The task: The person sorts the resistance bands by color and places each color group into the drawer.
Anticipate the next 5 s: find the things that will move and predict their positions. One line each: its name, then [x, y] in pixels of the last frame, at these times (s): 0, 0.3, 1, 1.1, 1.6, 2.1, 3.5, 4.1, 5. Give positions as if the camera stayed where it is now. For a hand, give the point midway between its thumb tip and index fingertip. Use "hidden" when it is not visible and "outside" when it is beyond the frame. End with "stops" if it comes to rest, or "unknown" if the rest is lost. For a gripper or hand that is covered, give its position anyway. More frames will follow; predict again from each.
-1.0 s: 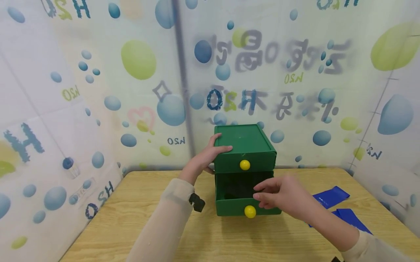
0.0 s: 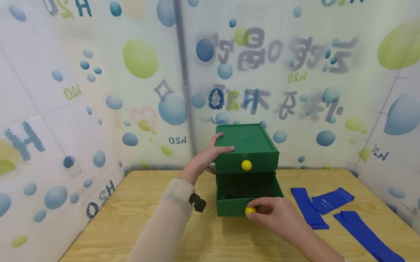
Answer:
green drawer with yellow knob: [249, 202] [248, 199] [245, 189] [245, 188] [244, 185] [245, 183] stops
right hand: [244, 213] [243, 210] [240, 195] [240, 193] [240, 190] [240, 187] [244, 200] [240, 202] [244, 217]

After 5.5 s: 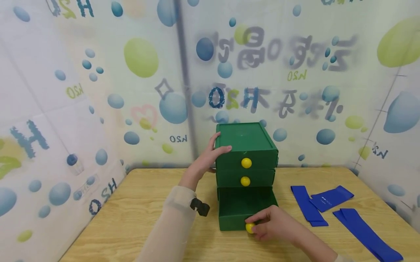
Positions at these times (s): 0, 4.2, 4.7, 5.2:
blue resistance band with white logo: [332, 198] hidden hidden [335, 187]

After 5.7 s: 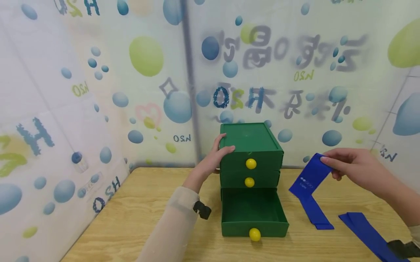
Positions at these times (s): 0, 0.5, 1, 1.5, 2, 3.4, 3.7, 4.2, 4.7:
blue resistance band with white logo: [311, 176] [260, 190] [240, 203] [250, 208] [250, 210] [253, 208] stops
blue resistance band: [369, 237] [369, 237] [369, 237] [369, 237] [369, 237] [369, 237] [369, 237] [369, 237] [378, 243]
right hand: [317, 160] [262, 178] [243, 192] [253, 198] [257, 196] [295, 182] [319, 186] unknown

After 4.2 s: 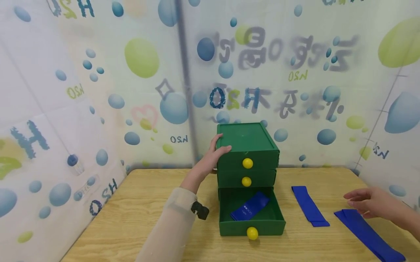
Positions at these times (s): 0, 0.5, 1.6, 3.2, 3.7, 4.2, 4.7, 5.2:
blue resistance band: [367, 235] [367, 235] [360, 230] hidden hidden hidden [317, 209] [287, 205]

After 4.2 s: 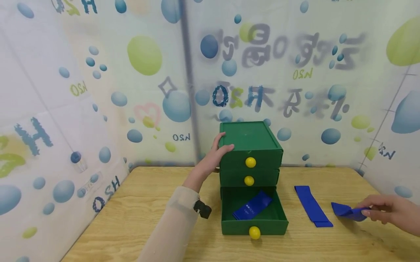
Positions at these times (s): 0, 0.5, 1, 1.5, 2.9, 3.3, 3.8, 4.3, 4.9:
blue resistance band: hidden [323, 210] [291, 206] [280, 205] [244, 211] stops

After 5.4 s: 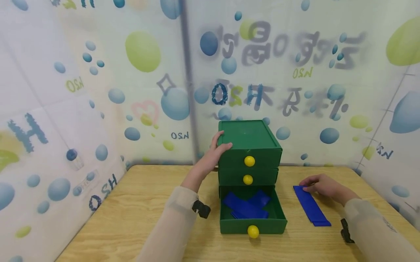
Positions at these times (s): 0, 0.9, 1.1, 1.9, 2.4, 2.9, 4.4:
blue resistance band: [311, 206] [315, 207] [315, 207] [316, 209] [315, 209] [314, 209] [282, 220]
right hand: [299, 187] [295, 185] [296, 186] [298, 187] [299, 188] [301, 188] [278, 204]

